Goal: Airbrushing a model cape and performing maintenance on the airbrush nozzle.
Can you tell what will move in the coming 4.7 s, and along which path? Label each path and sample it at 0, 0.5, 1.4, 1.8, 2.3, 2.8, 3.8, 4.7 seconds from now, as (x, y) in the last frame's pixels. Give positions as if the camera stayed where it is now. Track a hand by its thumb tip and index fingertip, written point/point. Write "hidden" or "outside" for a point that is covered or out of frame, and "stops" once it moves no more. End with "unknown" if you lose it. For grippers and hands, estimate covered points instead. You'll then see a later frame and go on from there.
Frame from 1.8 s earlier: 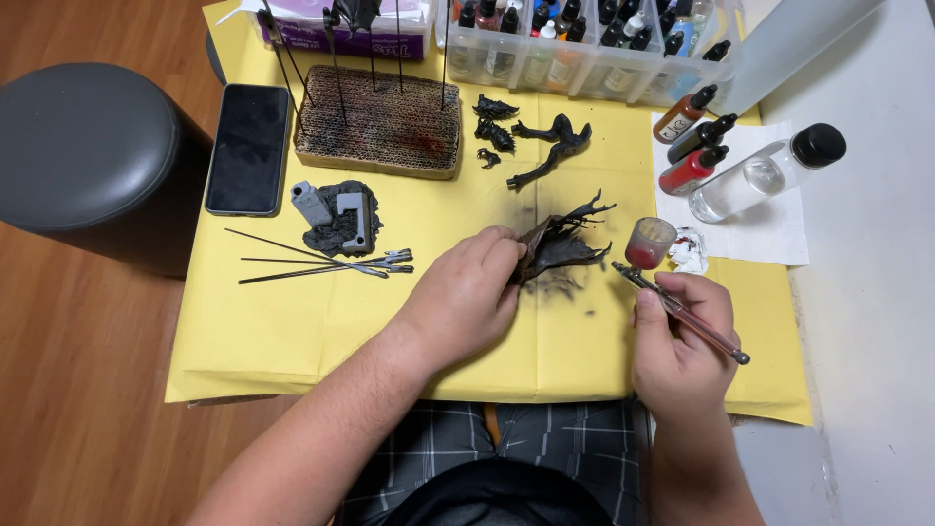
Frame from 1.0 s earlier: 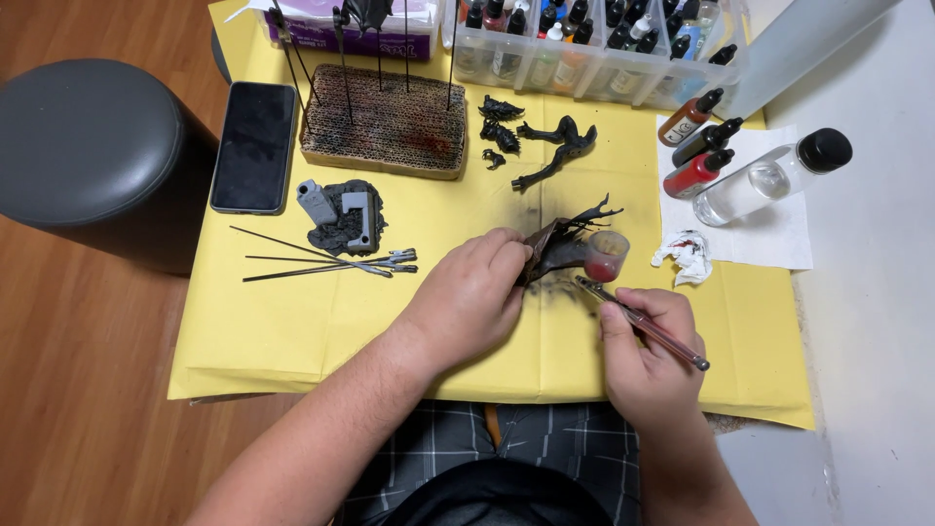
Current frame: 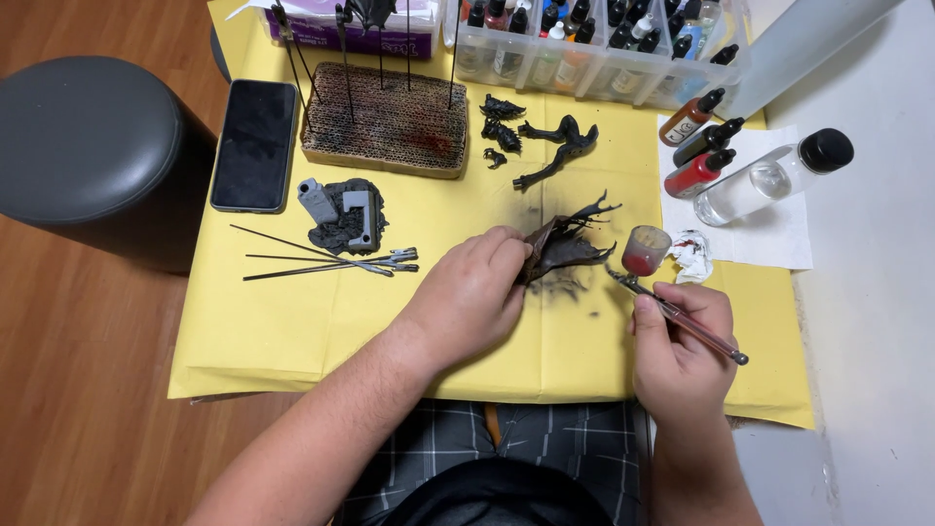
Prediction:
dark brown model cape: (557, 245) (549, 246) (550, 248) (550, 248) (547, 248) (548, 252) (561, 285) (556, 284)
airbrush with red handle and paint cup: (666, 307) (664, 288) (647, 289) (665, 288) (639, 291) (638, 299) (655, 328) (647, 333)
left hand: (514, 279)/(523, 260) (513, 283)/(516, 251) (514, 285)/(517, 251) (514, 284)/(516, 250) (517, 285)/(517, 249) (519, 286)/(521, 251) (524, 299)/(535, 275) (523, 298)/(536, 276)
right hand: (649, 294)/(660, 290) (649, 273)/(653, 265) (624, 276)/(636, 269) (647, 273)/(656, 266) (615, 277)/(627, 270) (615, 286)/(626, 279) (632, 323)/(642, 311) (620, 325)/(632, 317)

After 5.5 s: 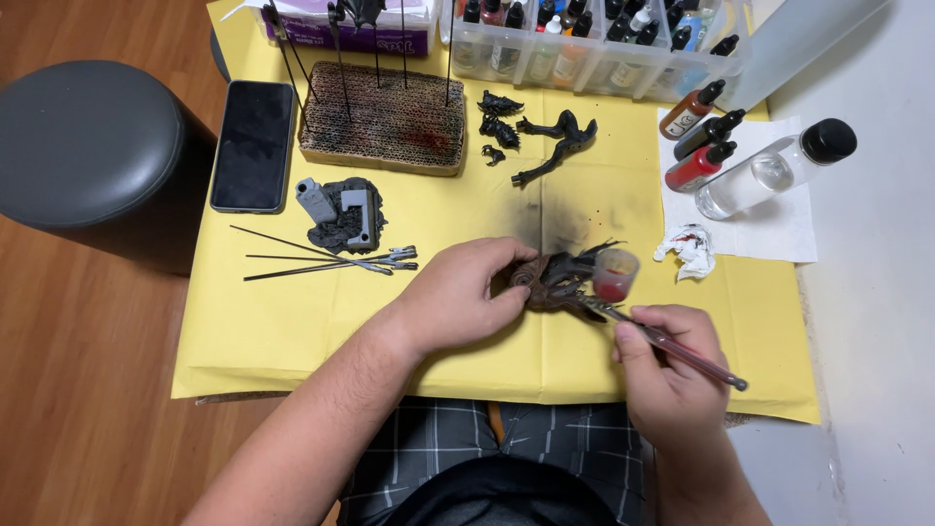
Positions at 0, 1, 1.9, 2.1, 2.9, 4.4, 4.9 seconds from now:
airbrush with red handle and paint cup: (652, 335) (648, 323) (665, 320) (660, 325) (648, 318) (628, 322) (700, 313)
left hand: (522, 292)/(538, 269) (517, 274)/(529, 258) (516, 274)/(528, 255) (516, 275)/(529, 256) (516, 272)/(523, 258) (515, 276)/(514, 270) (515, 277)/(516, 265)
right hand: (623, 328)/(636, 317) (622, 316)/(636, 305) (640, 311)/(653, 302) (638, 320)/(649, 312) (630, 303)/(645, 295) (605, 318)/(618, 307) (675, 305)/(686, 284)

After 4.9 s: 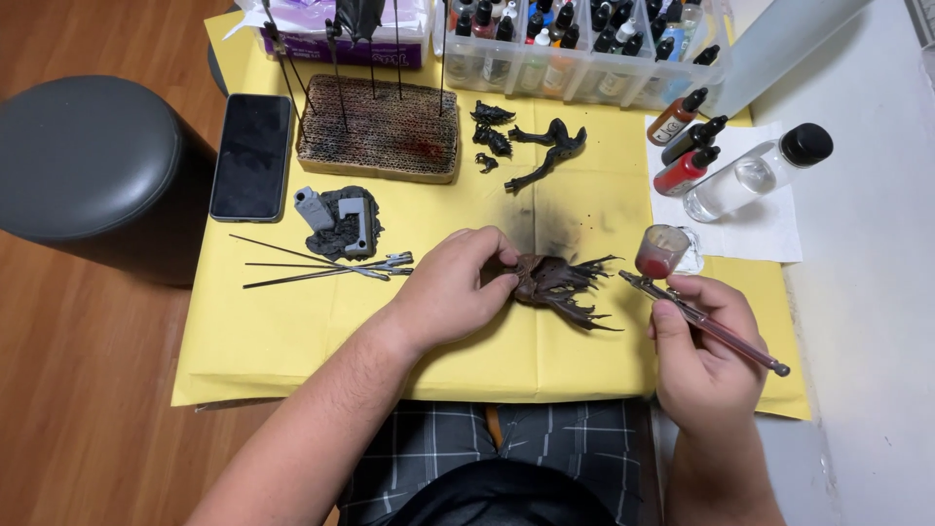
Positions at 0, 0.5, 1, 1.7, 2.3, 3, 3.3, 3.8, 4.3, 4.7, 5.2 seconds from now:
airbrush with red handle and paint cup: (688, 311) (683, 321) (635, 325) (639, 316) (666, 315) (681, 300) (700, 299) (676, 296) (701, 298) (662, 301) (659, 309)
left hand: (509, 280)/(510, 269) (527, 304)/(529, 253) (530, 309)/(529, 259) (527, 309)/(530, 254) (528, 310)/(535, 255) (534, 307)/(548, 268) (535, 312)/(548, 267) (532, 307)/(549, 270) (533, 308)/(540, 254) stops
right hand: (664, 304)/(674, 284) (660, 313)/(669, 293) (611, 319)/(625, 306) (618, 302)/(634, 296) (646, 301)/(660, 296) (656, 283)/(674, 279) (676, 289)/(698, 285) (651, 280)/(670, 276) (680, 277)/(696, 261) (645, 285)/(657, 280) (639, 295)/(653, 290)

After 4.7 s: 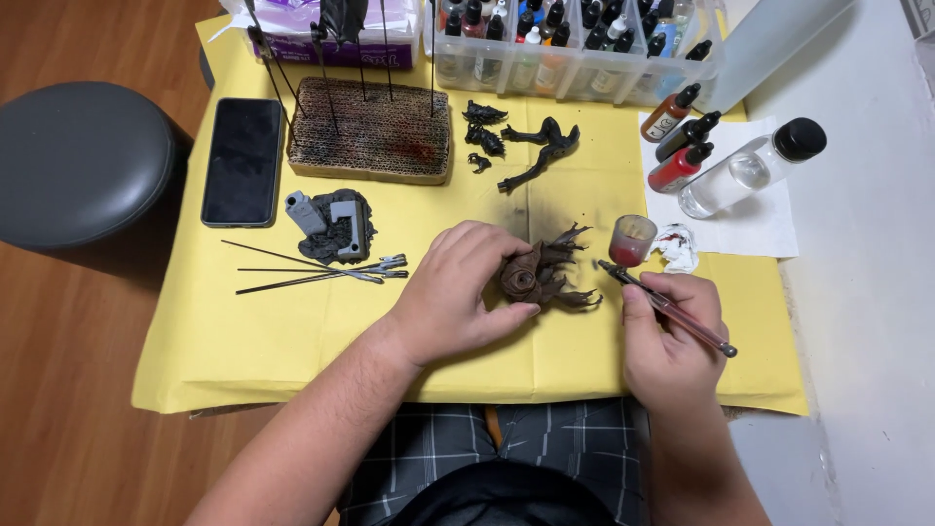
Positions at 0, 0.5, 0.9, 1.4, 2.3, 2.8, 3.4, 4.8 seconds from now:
dark brown model cape: (539, 275) (540, 275) (538, 274) (554, 268) (558, 267) (541, 260) (547, 260) (535, 254)
airbrush with red handle and paint cup: (656, 300) (654, 307) (658, 312) (729, 297) (723, 290) (691, 301) (684, 314) (673, 345)
left hand: (528, 309)/(529, 252) (529, 308)/(530, 251) (528, 308)/(526, 249) (527, 304)/(547, 274) (532, 299)/(553, 283) (527, 295)/(523, 235) (521, 285)/(528, 231) (501, 264)/(509, 228)
right hand: (639, 283)/(651, 278) (633, 294)/(647, 288) (635, 297)/(648, 289) (703, 282)/(717, 266) (695, 275)/(721, 271) (671, 282)/(679, 267) (661, 306)/(676, 284) (652, 335)/(657, 320)

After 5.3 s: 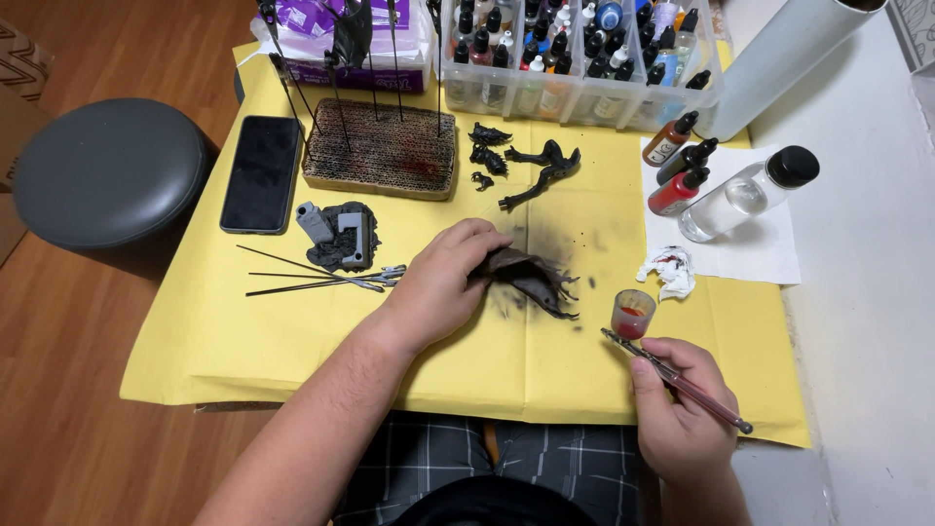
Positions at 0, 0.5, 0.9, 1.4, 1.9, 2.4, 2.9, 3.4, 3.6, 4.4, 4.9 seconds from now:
dark brown model cape: (523, 273) (524, 269) (524, 271) (524, 272) (526, 272) (532, 274) (534, 280) (531, 279) (533, 279) (544, 289) (537, 310)
airbrush with red handle and paint cup: (663, 371) (646, 362) (641, 361) (642, 360) (638, 360) (641, 368) (653, 359) (652, 359) (647, 360) (672, 369) (676, 360)
left hand: (478, 278)/(511, 238) (479, 267)/(507, 238) (477, 267)/(509, 239) (480, 264)/(508, 240) (479, 269)/(510, 240) (484, 271)/(508, 241) (488, 274)/(511, 246) (490, 278)/(512, 246) (493, 280)/(513, 248) (493, 297)/(518, 250) (512, 334)/(521, 275)
right hand: (642, 360)/(649, 344) (627, 353)/(633, 336) (619, 353)/(632, 341) (619, 349)/(632, 341) (614, 352)/(628, 341) (618, 359)/(633, 344) (627, 348)/(651, 338) (628, 348)/(644, 330) (623, 349)/(635, 330) (649, 358)/(661, 339) (655, 353)/(662, 326)

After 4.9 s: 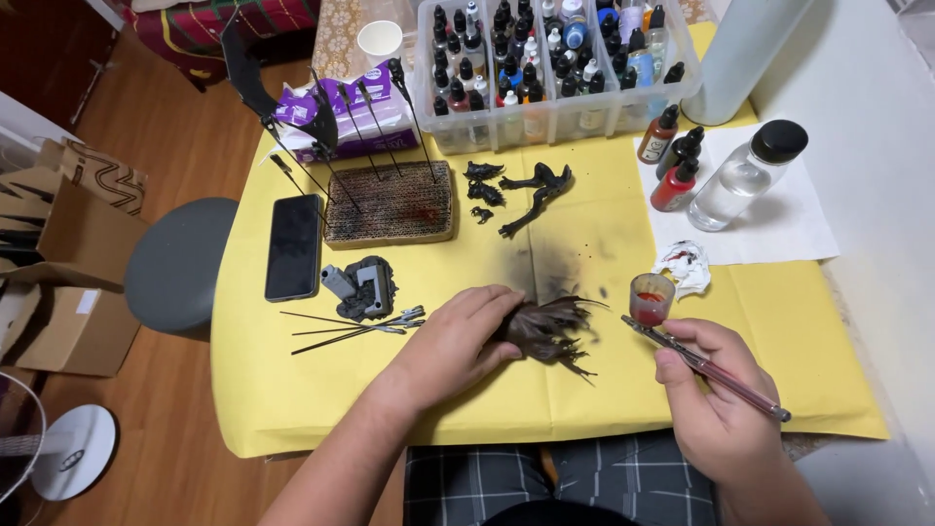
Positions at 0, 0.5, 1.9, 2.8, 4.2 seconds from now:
dark brown model cape: (542, 327) (527, 295) (523, 290) (521, 292) (521, 299)
airbrush with red handle and paint cup: (690, 358) (672, 351) (663, 349) (674, 346) (711, 331)
left hand: (522, 354)/(522, 296) (511, 324)/(499, 276) (509, 319)/(492, 272) (500, 319)/(485, 271) (513, 306)/(485, 295)
right hand: (665, 354)/(670, 325) (645, 346)/(647, 322) (638, 342)/(646, 321) (649, 340)/(659, 312) (692, 326)/(698, 309)

